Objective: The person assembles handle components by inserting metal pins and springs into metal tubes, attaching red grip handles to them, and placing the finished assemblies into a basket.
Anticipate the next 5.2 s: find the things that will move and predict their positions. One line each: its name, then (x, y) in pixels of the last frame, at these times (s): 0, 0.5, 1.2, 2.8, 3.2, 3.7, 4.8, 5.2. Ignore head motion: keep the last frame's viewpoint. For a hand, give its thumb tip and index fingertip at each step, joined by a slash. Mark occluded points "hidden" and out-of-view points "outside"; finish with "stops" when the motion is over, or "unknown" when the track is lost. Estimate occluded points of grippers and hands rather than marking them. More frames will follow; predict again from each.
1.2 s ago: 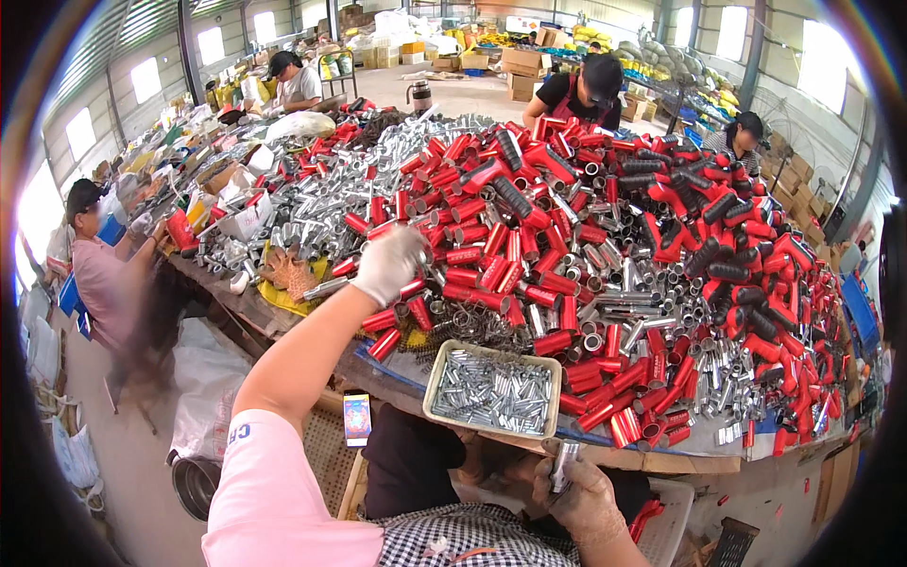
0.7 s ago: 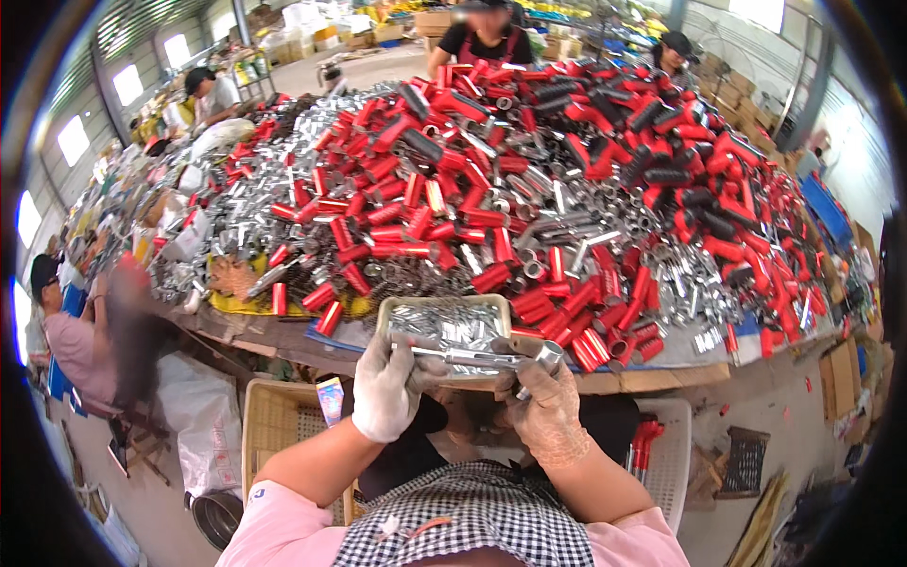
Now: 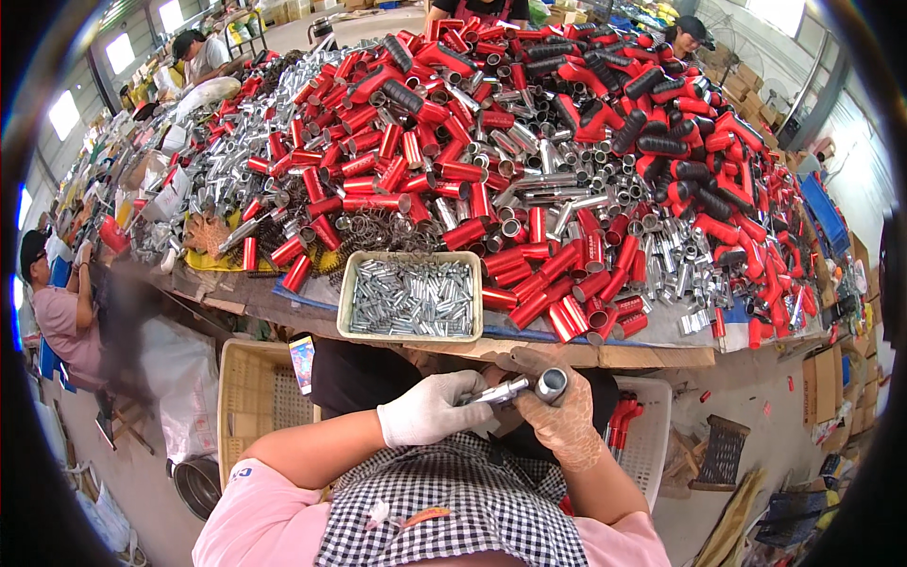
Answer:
chrome metal handle body: (548, 384) (504, 420) (508, 415) hidden (731, 355) (721, 333) (531, 385) (600, 344)
slim metal plunger rod: (499, 393) (475, 390) (463, 394) hidden hidden hidden hidden hidden
left hand: (488, 411)/(489, 405) (484, 393)/(482, 403) (469, 403)/(473, 393) (518, 429)/(493, 427) (488, 389)/(475, 390) (415, 327)/(400, 331) (489, 399)/(500, 369) (568, 312)/(560, 279)
right hand: (516, 395)/(514, 353) (489, 413)/(487, 371) (495, 423)/(493, 374) (503, 434)/(513, 392) (722, 369)/(724, 341) (736, 325)/(727, 309) (513, 404)/(533, 331) (591, 364)/(601, 337)

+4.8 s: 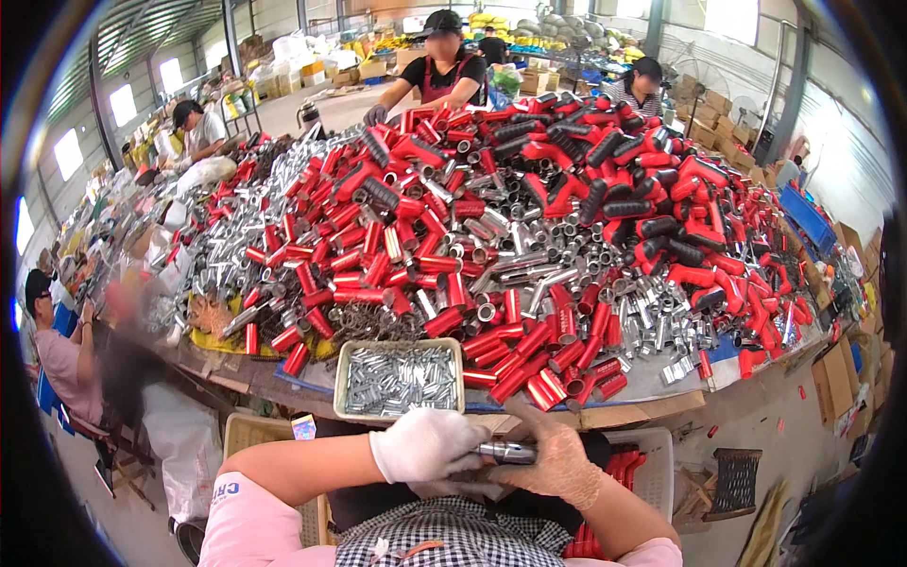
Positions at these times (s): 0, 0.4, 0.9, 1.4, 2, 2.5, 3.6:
chrome metal handle body: (510, 452) (578, 407) (610, 412) (593, 431) (490, 485) (450, 482) (471, 475)
silver metal tube: hidden hidden hidden (520, 245) (411, 465) (418, 478) hidden
left hand: (473, 466)/(481, 440) (540, 383)/(533, 354) (500, 267)/(507, 254) (498, 241)/(497, 240) (384, 457)/(402, 454) (419, 460)/(420, 465) (437, 484)/(439, 473)
right hand: (494, 470)/(507, 405) (570, 427)/(579, 401) (602, 433)/(611, 412) (592, 453)/(599, 431) (482, 506)/(490, 465) (444, 507)/(442, 472) (457, 490)/(469, 462)

